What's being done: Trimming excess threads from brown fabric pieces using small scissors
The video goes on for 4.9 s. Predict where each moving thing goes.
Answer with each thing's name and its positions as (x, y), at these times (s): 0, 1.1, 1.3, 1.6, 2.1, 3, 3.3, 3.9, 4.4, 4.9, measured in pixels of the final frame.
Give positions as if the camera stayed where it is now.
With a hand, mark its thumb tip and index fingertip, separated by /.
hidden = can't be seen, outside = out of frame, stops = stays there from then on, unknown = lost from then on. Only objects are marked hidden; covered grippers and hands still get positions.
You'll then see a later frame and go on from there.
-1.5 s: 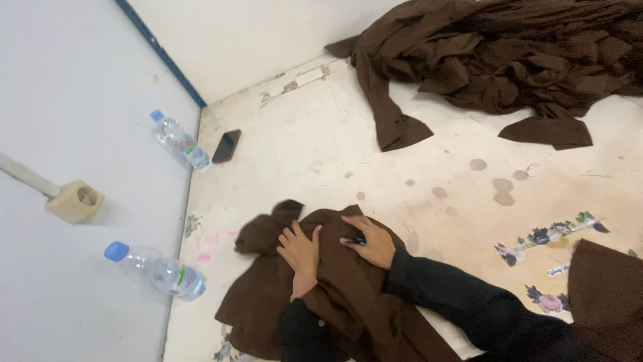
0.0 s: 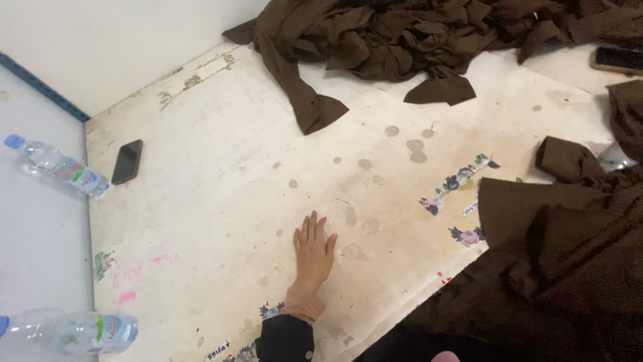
small black and teal thread snips: hidden hidden hidden hidden hidden (388, 196) (396, 184) (358, 216) (382, 228) (322, 210)
brown long-sleeved garment: (286, 55) (273, 40) (277, 39) (315, 77) (323, 121) (256, 204) (264, 202) (240, 217) (226, 224) (224, 228)
left hand: (335, 234)/(325, 220) (285, 224)/(279, 215) (281, 227)/(267, 211) (300, 232)/(271, 204) (306, 282)/(300, 260) outside/(132, 348) (232, 300)/(210, 291) (273, 292)/(248, 279) (301, 315)/(265, 291) (329, 240)/(291, 215)
right hand: (578, 250)/(574, 215) (322, 147)/(315, 141) (293, 207)/(279, 200) outside/(273, 359) outside (389, 203)/(390, 190) (403, 188)/(389, 162) (348, 223)/(346, 210) (382, 234)/(377, 223) (308, 218)/(300, 196)

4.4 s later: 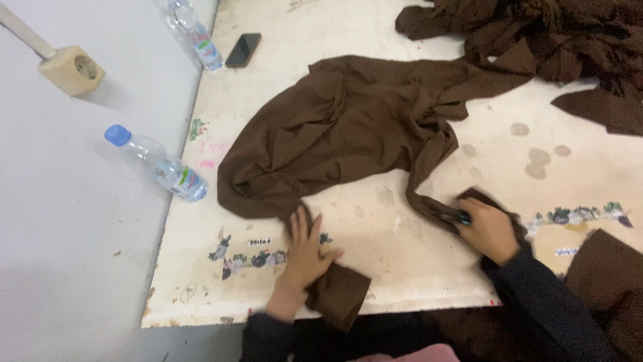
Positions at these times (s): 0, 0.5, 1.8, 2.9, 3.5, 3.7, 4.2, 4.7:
small black and teal thread snips: (457, 215) (412, 167) (468, 153) (456, 165) (471, 160) (498, 138) (492, 147) (497, 139)
brown long-sleeved garment: (342, 131) (341, 131) (347, 128) (371, 104) (366, 106) (362, 113) (352, 121) (350, 117)
left hand: (344, 248)/(321, 212) (406, 197)/(379, 158) (428, 189)/(388, 115) (405, 174)/(394, 185) (414, 174)/(406, 181) (438, 201)/(406, 194) (388, 175)/(377, 139) (407, 164)/(373, 124)
right hand: (454, 221)/(455, 208) (396, 168)/(398, 144) (428, 144)/(422, 146) (437, 170)/(437, 149) (434, 182)/(431, 148) (455, 130)/(466, 127) (458, 123)/(457, 118) (457, 129)/(455, 139)

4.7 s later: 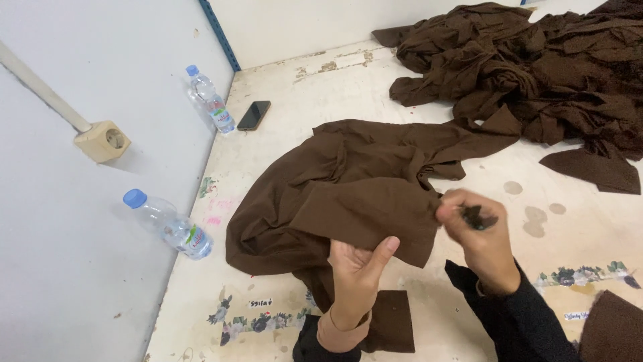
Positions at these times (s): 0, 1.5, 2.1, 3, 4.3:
small black and teal thread snips: (476, 216) (466, 234) (466, 216) (464, 254) (473, 286)
brown long-sleeved garment: (342, 196) (346, 194) (349, 197) (342, 197) (327, 202)
left hand: (395, 241)/(362, 203) (387, 248)/(348, 210) (398, 236)/(379, 261) (358, 221)/(362, 206) (323, 226)/(333, 213)
right hand: (439, 206)/(439, 215) (437, 257)/(457, 209) (440, 222)/(440, 190) (430, 274)/(436, 239) (450, 293)/(447, 305)

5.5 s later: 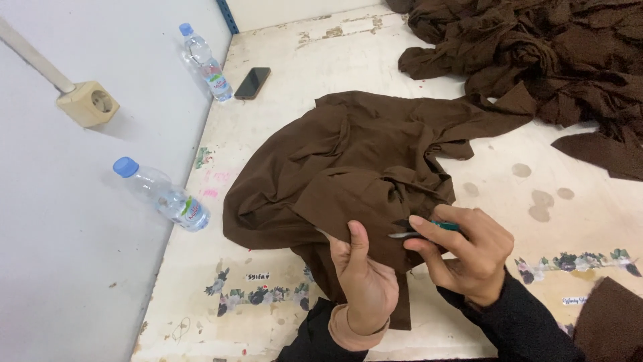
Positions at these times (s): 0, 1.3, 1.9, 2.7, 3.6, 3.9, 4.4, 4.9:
small black and teal thread snips: (422, 231) (446, 222) (504, 203) (517, 204) (484, 214) (484, 222) (533, 180) (493, 178)
brown long-sleeved garment: (342, 176) (350, 175) stops
left hand: (351, 228)/(328, 197) (332, 213)/(325, 184) (325, 196)/(336, 215) (402, 242)/(413, 232) (404, 239)/(405, 226) (408, 237)/(406, 230) (429, 275)/(453, 278) (443, 241)/(434, 232)
right hand: (409, 237)/(417, 220) (399, 232)/(422, 188) (465, 190)/(443, 181) (481, 184)/(472, 208) (472, 230)/(475, 195) (469, 222)/(476, 209) (496, 180)/(494, 181) (458, 169)/(457, 174)

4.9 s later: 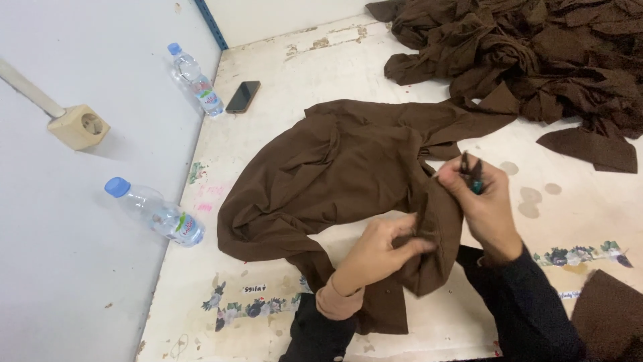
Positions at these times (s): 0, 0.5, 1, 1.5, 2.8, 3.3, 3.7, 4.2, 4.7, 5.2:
small black and teal thread snips: (472, 175) (497, 186) (450, 169) (439, 248) (451, 235) (438, 240) (450, 241) (426, 237) (422, 239) (417, 237)
left hand: (429, 239)/(420, 231) (354, 192)/(354, 195) (391, 239)/(387, 194) (403, 236)/(397, 238) (404, 245)/(412, 247) (402, 246)/(411, 249) (395, 245)/(401, 250) (403, 247)/(398, 249) stops
right hand: (438, 168)/(438, 173) (455, 179)/(451, 182) (420, 162)/(419, 142) (404, 232)/(404, 219) (444, 246)/(431, 222) (429, 246)/(422, 234) (446, 249)/(439, 223) (424, 243)/(423, 230) (426, 243)/(424, 231) (424, 239)/(424, 230)

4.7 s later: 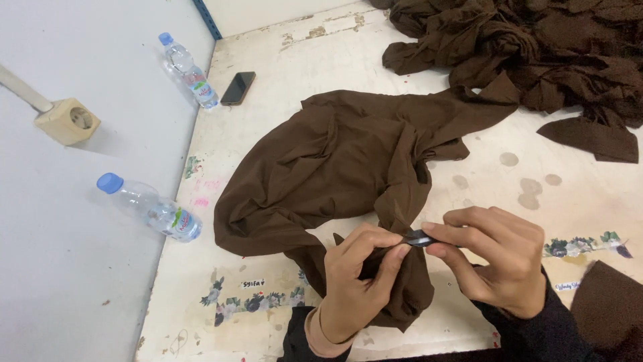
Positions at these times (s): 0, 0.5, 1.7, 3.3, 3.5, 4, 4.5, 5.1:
small black and teal thread snips: (424, 237) (419, 236) (506, 204) hidden hidden (485, 208) (475, 174) (456, 214)
left hand: (403, 246)/(400, 245) (403, 245)/(400, 245) (320, 207)/(336, 235) (335, 206)/(340, 178) (328, 199)/(339, 179) (319, 185)/(334, 213) (339, 196)/(339, 161) (419, 229)/(410, 215)
right hand: (429, 242)/(426, 229) (426, 238)/(426, 229) (464, 199)/(461, 208) (391, 178)/(385, 170) (408, 191)/(392, 191) (450, 258)/(427, 215) (450, 171)/(447, 150) (419, 209)/(412, 203)

